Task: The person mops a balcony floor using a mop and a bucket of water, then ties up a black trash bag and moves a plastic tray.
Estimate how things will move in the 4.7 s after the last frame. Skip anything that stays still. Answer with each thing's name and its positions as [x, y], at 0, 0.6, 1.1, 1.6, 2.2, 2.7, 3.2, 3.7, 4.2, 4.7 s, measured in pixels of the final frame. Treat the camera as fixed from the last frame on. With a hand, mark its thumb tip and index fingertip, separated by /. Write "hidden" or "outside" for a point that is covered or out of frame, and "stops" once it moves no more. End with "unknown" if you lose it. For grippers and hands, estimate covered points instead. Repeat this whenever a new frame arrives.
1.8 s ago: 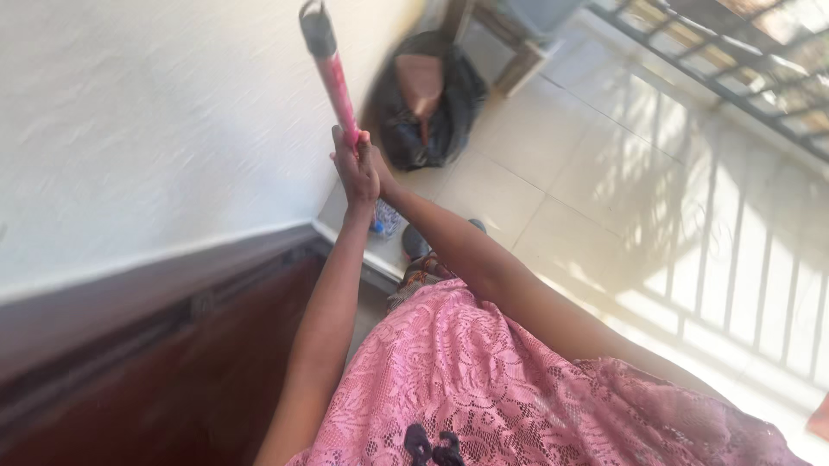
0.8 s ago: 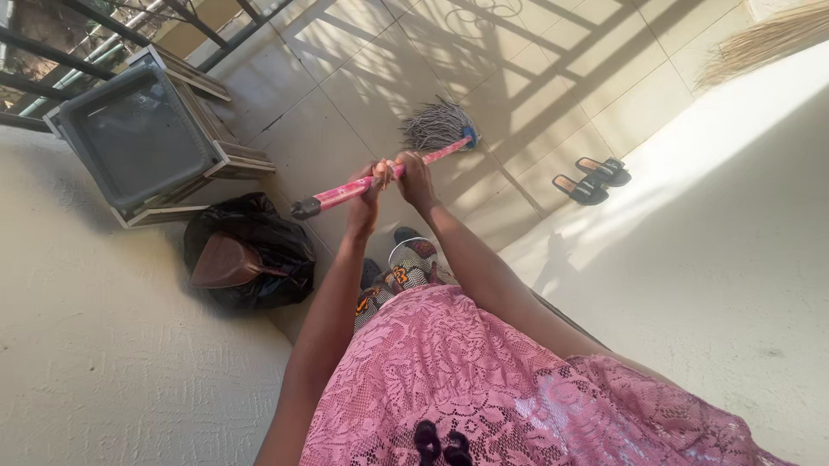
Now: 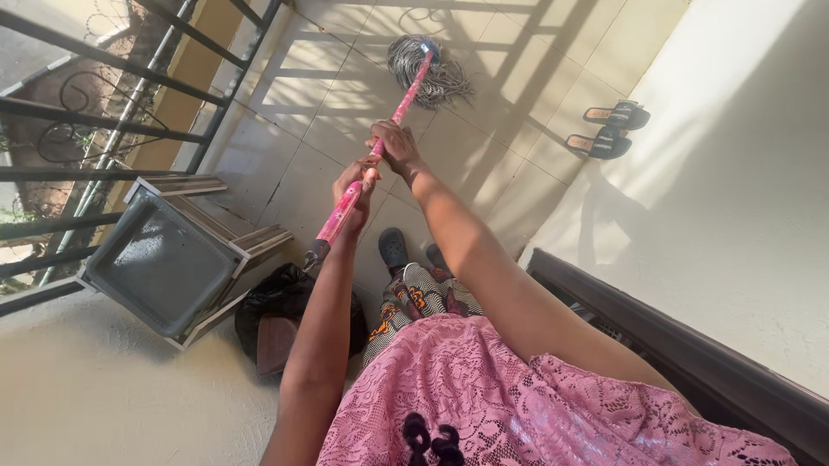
string mop with pink handle: [395, 120] [484, 152] [563, 29] outside outside outside outside outside outside outside
left hand: [378, 171]/[379, 178] [453, 147]/[446, 160] [552, 21]/[538, 34] outside outside outside outside outside [423, 15]/[419, 33] outside
right hand: [370, 145]/[380, 142] [455, 140]/[460, 150] [531, 27]/[532, 34] outside outside outside outside [313, 10]/[324, 6] [424, 21]/[433, 30] outside

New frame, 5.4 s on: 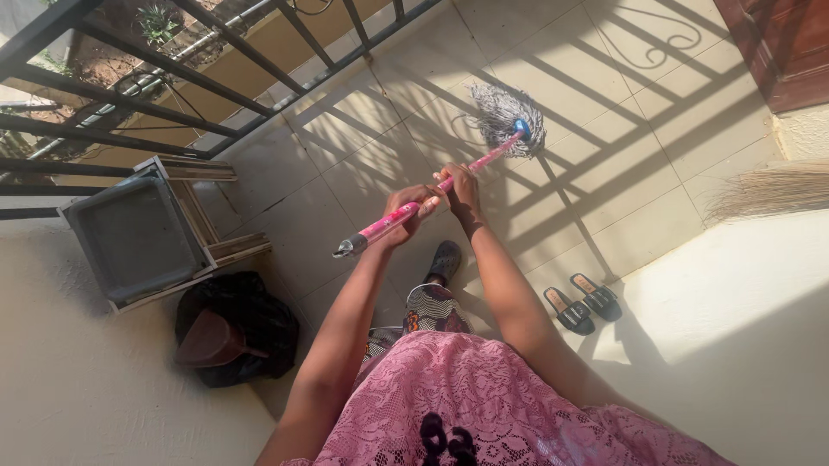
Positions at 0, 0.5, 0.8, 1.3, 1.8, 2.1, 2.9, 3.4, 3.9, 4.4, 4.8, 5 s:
string mop with pink handle: [469, 170] [382, 192] [275, 217] [366, 319] [340, 337] [394, 404] [259, 403] [295, 423] [276, 461] [220, 439] [302, 460] outside
left hand: [439, 201]/[429, 206] [357, 243]/[361, 239] [227, 265]/[229, 271] [314, 319]/[311, 328] [293, 368]/[296, 372] [344, 444]/[347, 439] outside outside outside outside outside outside
right hand: [433, 179]/[446, 181] [368, 191]/[377, 193] [260, 224]/[271, 224] [348, 296]/[354, 299] [325, 298]/[332, 304] [368, 370]/[378, 373] [253, 380]/[262, 377] [283, 395]/[291, 392] [280, 411]/[283, 411] [217, 409]/[227, 400] [296, 423]/[302, 422] [316, 431]/[321, 431]

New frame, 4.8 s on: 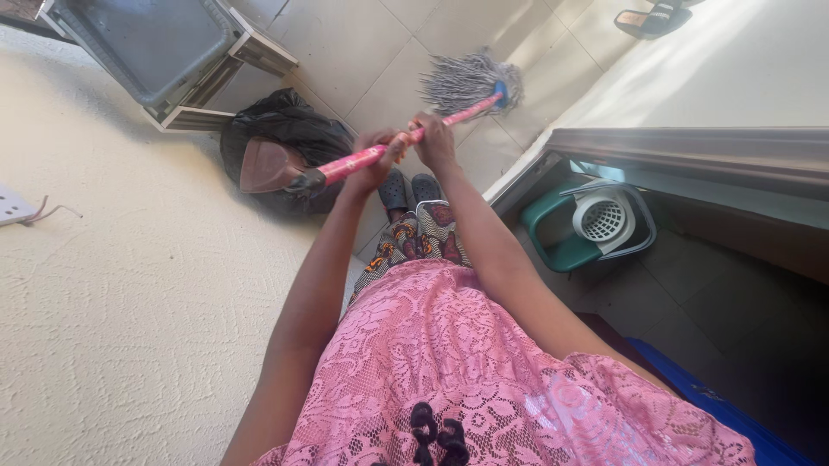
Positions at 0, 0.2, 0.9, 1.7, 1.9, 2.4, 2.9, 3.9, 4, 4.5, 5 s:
string mop with pink handle: [438, 126] [458, 141] [319, 79] [453, 90] [469, 119] [380, 142] [407, 169] [463, 181] [467, 182] [518, 174] [525, 204]
left hand: [405, 137]/[410, 145] [427, 150]/[426, 161] [338, 116]/[336, 121] [438, 128]/[436, 137] [450, 144]/[445, 155] [383, 166]/[377, 175] [373, 178]/[374, 192] [435, 193]/[432, 203] [441, 191]/[437, 205] [540, 180]/[529, 197] [549, 212]/[540, 230]
right hand: [409, 125]/[414, 127] [432, 137]/[437, 139] [308, 102]/[314, 102] [426, 107]/[432, 106] [438, 125]/[445, 125] [357, 141]/[362, 139] [373, 167]/[374, 159] [431, 177]/[436, 179] [436, 176]/[439, 181] [492, 171]/[493, 163] [502, 195]/[499, 189]

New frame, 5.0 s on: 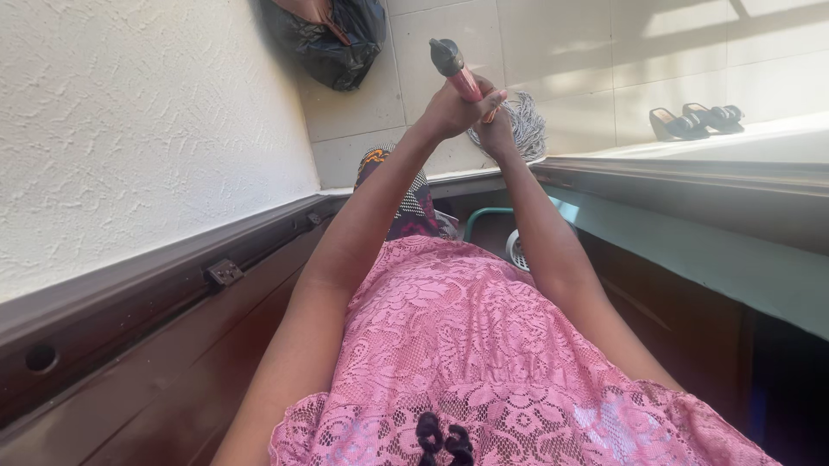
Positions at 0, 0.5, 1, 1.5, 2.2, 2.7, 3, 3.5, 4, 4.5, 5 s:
string mop with pink handle: [488, 114] [399, 107] [345, 127] [473, 151] [357, 111] [365, 144] [367, 103] [367, 110] [356, 114] [374, 113] [374, 114]
left hand: [504, 91]/[486, 113] [402, 82]/[398, 103] [362, 107]/[352, 117] [448, 140]/[451, 154] [363, 137]/[361, 138] [343, 142]/[345, 159] [363, 132]/[362, 143] [358, 117]/[362, 136] [343, 121]/[350, 138] [391, 147]/[384, 162] [380, 102]/[373, 124]
right hand: [474, 117]/[475, 113] [385, 100]/[380, 94] [341, 133]/[338, 117] [457, 149]/[458, 150] [348, 123]/[357, 122] [351, 145]/[354, 141] [352, 108]/[359, 108] [349, 117]/[355, 119] [337, 115]/[343, 117] [361, 121]/[368, 123] [359, 102]/[364, 112]

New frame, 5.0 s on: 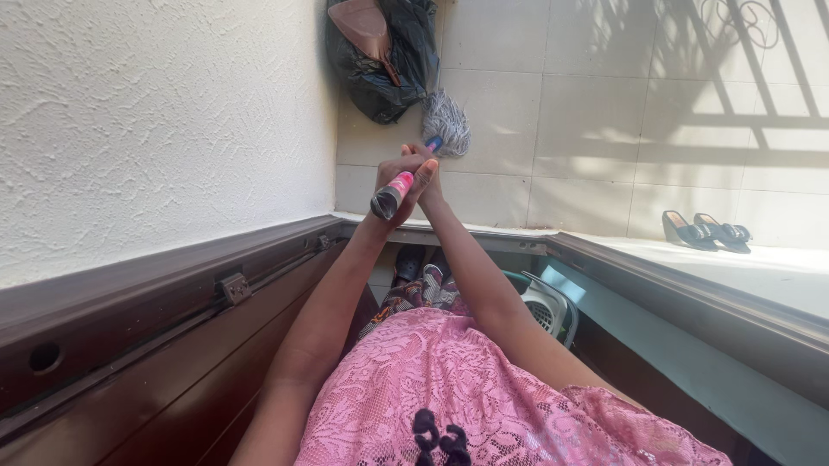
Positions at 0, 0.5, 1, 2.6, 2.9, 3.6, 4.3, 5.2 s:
string mop with pink handle: [417, 166] [452, 157] [522, 169] [605, 385] [618, 429] [589, 445] [531, 394] hidden
left hand: [433, 163]/[419, 180] [450, 161]/[441, 175] [513, 197]/[504, 202] unknown
right hand: [402, 148]/[404, 157] [430, 152]/[434, 156] [501, 159]/[503, 166] [680, 425]/[680, 425] [612, 392]/[614, 399] [590, 410]/[600, 413] [524, 345]/[549, 352] unknown

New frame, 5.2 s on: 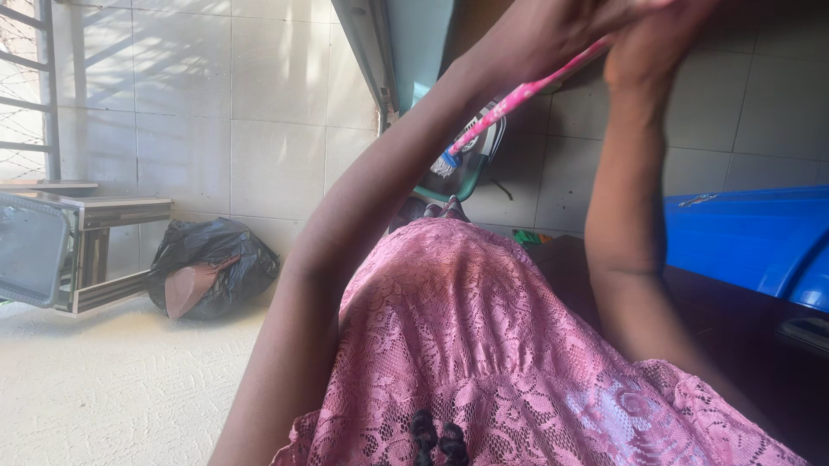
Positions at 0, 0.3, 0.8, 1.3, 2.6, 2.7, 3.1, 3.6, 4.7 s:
string mop with pink handle: hidden hidden [558, 28] [561, 4] [536, 41] [544, 50] [540, 55] [560, 62] [569, 105]

